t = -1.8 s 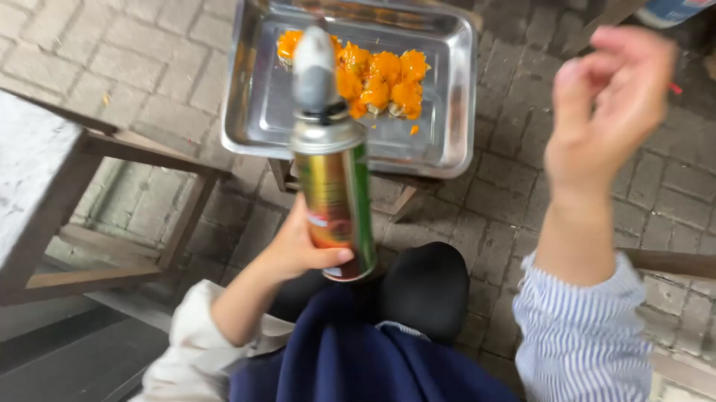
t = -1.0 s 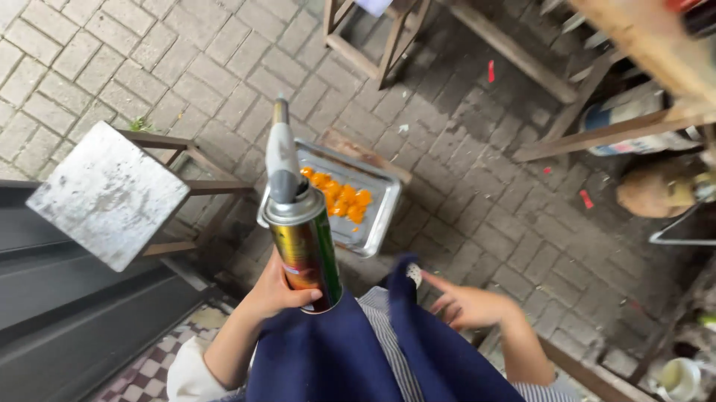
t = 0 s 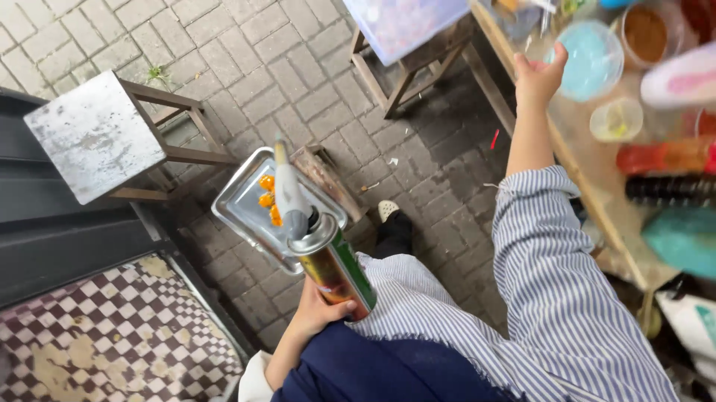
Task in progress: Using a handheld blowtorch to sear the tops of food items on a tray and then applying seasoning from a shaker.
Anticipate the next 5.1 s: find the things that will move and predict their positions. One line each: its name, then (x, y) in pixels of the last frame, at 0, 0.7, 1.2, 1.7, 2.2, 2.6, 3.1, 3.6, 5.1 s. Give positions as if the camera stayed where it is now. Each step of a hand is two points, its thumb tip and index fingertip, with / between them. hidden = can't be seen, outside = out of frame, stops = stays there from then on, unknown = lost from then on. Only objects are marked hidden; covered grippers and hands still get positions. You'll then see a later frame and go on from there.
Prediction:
blowtorch with gold gas canister: (320, 246) (326, 232) (323, 233) (309, 246) (256, 279) (251, 284) (258, 281) (261, 285) (271, 291)
white plastic spoon: hidden (494, 12) (480, 21) outside (367, 128) (289, 189) (259, 199) (260, 198) (511, 6)
left hand: (353, 308)/(338, 255) (376, 280)/(353, 238) (377, 280)/(352, 237) (362, 287)/(338, 245) (307, 334)/(277, 290) (290, 336)/(264, 294) (294, 335)/(267, 292) (294, 337)/(270, 294) (309, 334)/(293, 296)
right hand: (521, 56)/(558, 42) (506, 13)/(507, 15) (511, 21)/(504, 25) (561, 24)/(550, 23) (403, 125)/(403, 135) (310, 183)/(312, 183) (277, 195)/(277, 195) (277, 195)/(277, 195) (535, 28)/(526, 24)

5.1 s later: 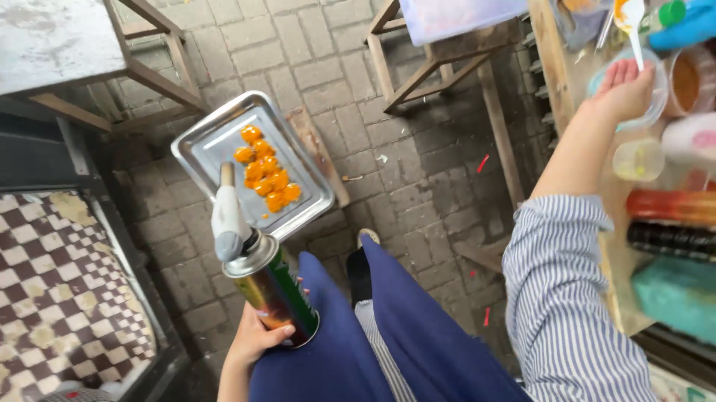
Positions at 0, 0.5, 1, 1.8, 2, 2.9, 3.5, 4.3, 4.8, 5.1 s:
blowtorch with gold gas canister: (260, 266) (279, 261) (289, 229) (287, 222) (283, 223) (282, 208) (309, 217) stops
white plastic spoon: (634, 33) (550, 34) hidden hidden hidden hidden hidden hidden hidden hidden
left hand: (293, 333)/(284, 279) (317, 321)/(295, 275) (300, 301)/(273, 237) (230, 389)/(244, 389) (203, 382)/(208, 384) (183, 324)/(195, 330) (224, 296)/(231, 301) (229, 295)/(242, 302) (264, 297)/(268, 289) (267, 295)/(273, 289)
right hand: (657, 66)/(641, 59) (498, 66)/(509, 51) (257, 280)/(298, 233) (259, 242)/(297, 223) (252, 237)/(292, 225) (257, 220)/(288, 206) (283, 235)/(314, 213) (295, 230)/(320, 216) (293, 228)/(319, 216) (289, 230)/(316, 214)

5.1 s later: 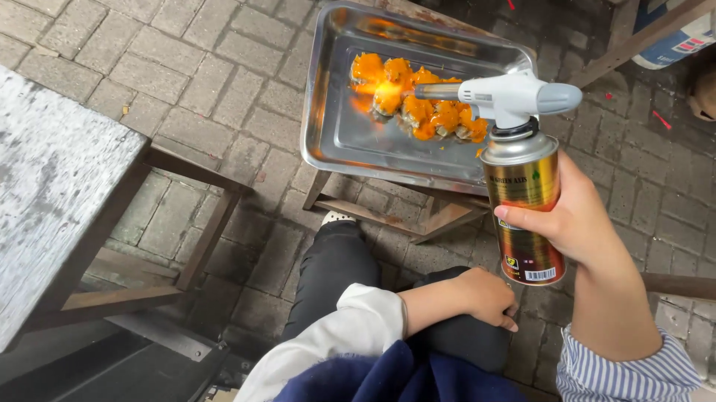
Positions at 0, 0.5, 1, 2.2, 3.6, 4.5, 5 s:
blowtorch with gold gas canister: (519, 164) (508, 159) (508, 164) (505, 159) (481, 137) (509, 140) (527, 151)
right hand: (504, 217)/(515, 158) (493, 212)/(505, 153) (494, 218)/(503, 156) (489, 212)/(502, 151) (466, 190)/(480, 131) (490, 194)/(508, 135) (507, 203)/(525, 149)

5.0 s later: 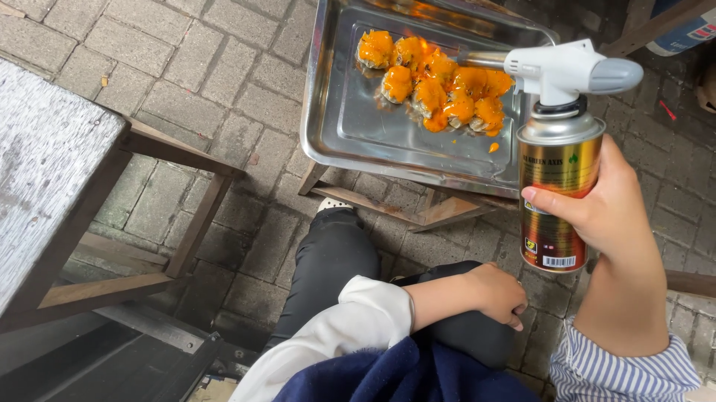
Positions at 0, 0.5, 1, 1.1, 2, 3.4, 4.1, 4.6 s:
blowtorch with gold gas canister: (559, 145) (559, 154) (569, 156) (567, 158) (564, 171) (603, 177) (605, 183) (598, 190)
right hand: (531, 201)/(557, 143) (530, 209)/(557, 153) (540, 208)/(567, 152) (535, 210)/(564, 155) (535, 222)/(567, 176) (566, 223)/(601, 176) (566, 229)/(603, 183) (561, 236)/(595, 188)

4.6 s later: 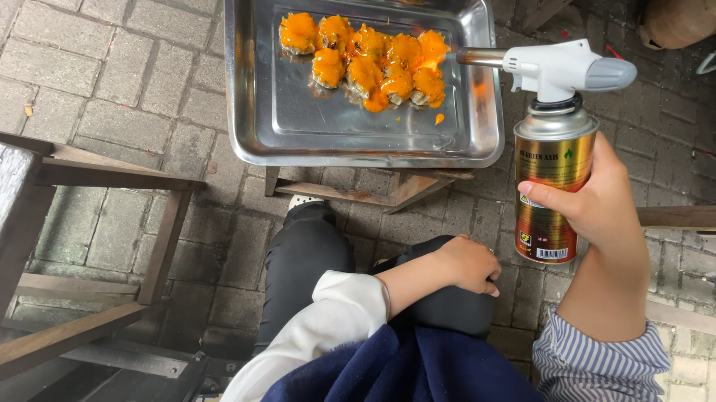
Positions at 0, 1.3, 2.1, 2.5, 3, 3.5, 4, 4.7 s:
blowtorch with gold gas canister: (555, 141) (549, 167) (551, 185) (551, 185) (557, 167) (556, 156) (566, 138) (550, 140)
right hand: (528, 193)/(553, 140) (524, 222)/(545, 161) (527, 235)/(548, 182) (526, 235)/(546, 182) (530, 219)/(554, 163) (531, 208)/(553, 146) (536, 193)/(560, 135) (524, 197)/(545, 133)

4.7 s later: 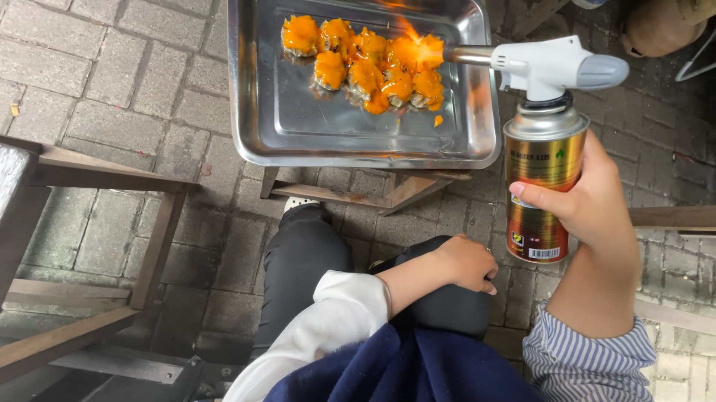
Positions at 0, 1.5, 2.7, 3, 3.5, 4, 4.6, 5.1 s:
blowtorch with gold gas canister: (545, 140) (451, 94) (464, 103) (477, 132) (477, 127) (486, 120) (495, 115) (507, 107)
right hand: (520, 195)/(539, 133) (438, 156)/(446, 91) (451, 165)/(459, 100) (466, 190)/(472, 124) (469, 186)/(473, 123) (478, 182)/(483, 118) (483, 177)/(490, 111) (492, 173)/(501, 103)

